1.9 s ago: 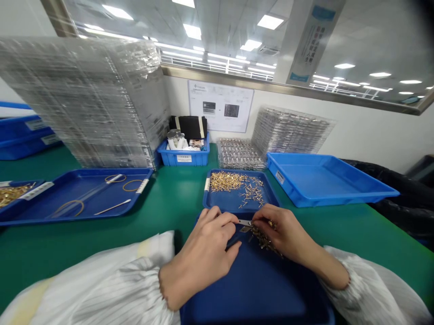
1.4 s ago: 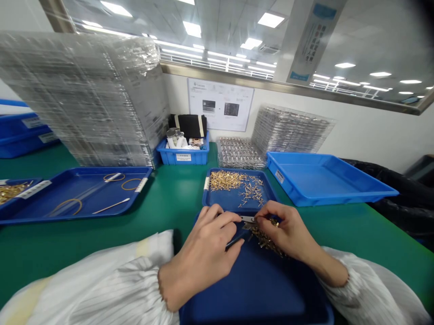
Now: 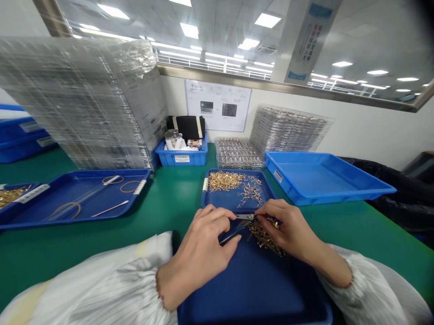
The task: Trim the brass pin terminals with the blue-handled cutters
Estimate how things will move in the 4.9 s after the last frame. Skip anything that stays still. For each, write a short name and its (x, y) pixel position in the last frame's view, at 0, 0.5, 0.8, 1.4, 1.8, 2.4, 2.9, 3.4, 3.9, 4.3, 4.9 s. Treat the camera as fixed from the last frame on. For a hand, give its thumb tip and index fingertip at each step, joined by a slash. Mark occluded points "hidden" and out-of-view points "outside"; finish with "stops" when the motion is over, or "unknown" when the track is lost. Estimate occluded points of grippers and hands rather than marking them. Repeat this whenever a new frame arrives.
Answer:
blue-handled cutters: (236, 226) (238, 230) (239, 233) (236, 229) (238, 232) (239, 231) (238, 230) (241, 225) (244, 232) (243, 229) (237, 225)
left hand: (236, 235)/(227, 242) (240, 241)/(233, 247) (240, 243)/(234, 249) (237, 241)/(229, 246) (239, 243)/(231, 250) (240, 243)/(235, 246) (239, 240)/(234, 244) (241, 236)/(232, 243) (239, 243)/(237, 251) (238, 239)/(233, 247) (234, 235)/(227, 243)
right hand: (262, 217)/(255, 220) (260, 217)/(261, 225) (259, 218)/(263, 226) (274, 217)/(270, 223) (262, 220)/(258, 228) (262, 224)/(256, 231) (261, 222)/(256, 226) (262, 215)/(266, 222) (263, 231)/(263, 234) (262, 217)/(261, 220) (264, 218)/(260, 223)

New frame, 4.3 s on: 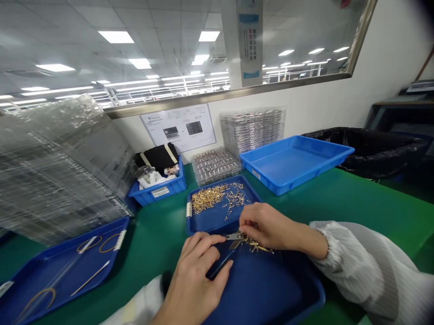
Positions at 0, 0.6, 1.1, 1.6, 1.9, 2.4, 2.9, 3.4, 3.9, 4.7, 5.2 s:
right hand: (244, 225)/(244, 228) (249, 223)/(247, 230) (247, 233)/(240, 236) (245, 231)/(241, 238) (244, 231)/(241, 238) (246, 232)/(242, 238) (245, 225)/(247, 232) (250, 238)/(249, 242) (245, 222)/(244, 226) (246, 227)/(245, 234) (244, 231)/(242, 236)

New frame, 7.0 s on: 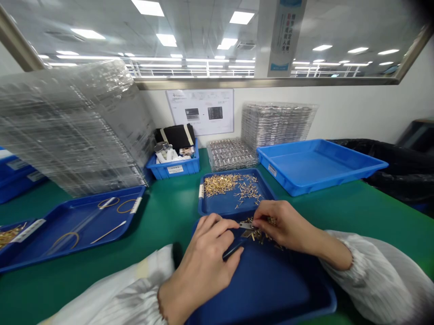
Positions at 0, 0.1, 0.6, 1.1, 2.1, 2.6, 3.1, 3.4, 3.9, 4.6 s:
right hand: (258, 219)/(257, 223) (263, 206)/(257, 205) (259, 216)/(256, 222) (258, 221)/(253, 228) (263, 232)/(265, 236) (263, 207)/(256, 208) (258, 217)/(257, 225) (256, 220)/(253, 226) (260, 218)/(260, 224) (261, 230)/(261, 234)

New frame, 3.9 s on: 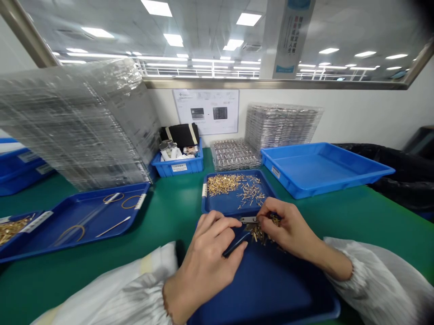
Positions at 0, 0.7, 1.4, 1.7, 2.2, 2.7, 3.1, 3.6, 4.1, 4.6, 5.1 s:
right hand: (264, 219)/(263, 225) (264, 231)/(264, 235) (284, 242)/(266, 217) (267, 228)/(261, 227) (266, 223)/(259, 224) (263, 219)/(255, 226) (262, 222)/(250, 220) (264, 224)/(262, 229) (265, 225)/(268, 228) (266, 224)/(263, 229) (269, 225)/(264, 229)

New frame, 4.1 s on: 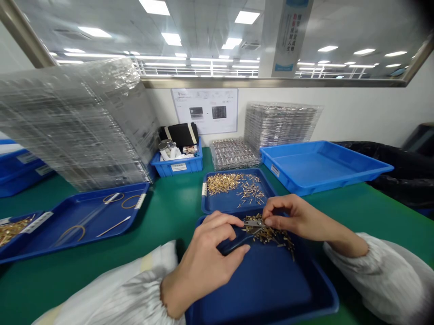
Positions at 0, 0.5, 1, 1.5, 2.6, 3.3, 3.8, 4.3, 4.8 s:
left hand: (245, 245)/(235, 250) (243, 243)/(236, 250) (244, 242)/(237, 250) (244, 241)/(234, 249) (237, 238)/(228, 246) (242, 246)/(234, 252) (242, 238)/(236, 247) (243, 246)/(239, 253) (241, 244)/(238, 250)
right hand: (265, 223)/(267, 226) (265, 222)/(262, 227) (268, 222)/(263, 227) (267, 219)/(266, 224) (265, 216)/(261, 220) (260, 220)/(256, 225) (264, 216)/(264, 222) (266, 227)/(263, 229) (261, 222)/(261, 228)

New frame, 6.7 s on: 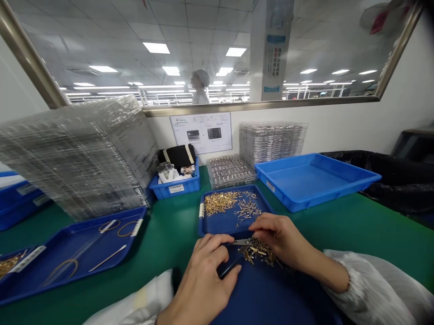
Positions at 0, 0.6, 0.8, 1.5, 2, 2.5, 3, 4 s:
blue-handled cutters: (235, 251) (235, 253) (236, 253) (237, 250) (241, 259) (232, 248) (235, 255) (237, 252)
left hand: (233, 263)/(226, 272) (235, 266)/(228, 275) (235, 265)/(230, 274) (238, 262)/(229, 273) (239, 270)/(241, 277) (231, 259)/(227, 269) (236, 269)/(232, 278) (238, 264)/(230, 275)
right hand: (257, 232)/(251, 237) (254, 237)/(254, 247) (254, 238)/(253, 246) (259, 235)/(262, 241) (261, 250)/(263, 254) (259, 228)/(254, 231) (258, 239)/(255, 247) (259, 236)/(260, 243)

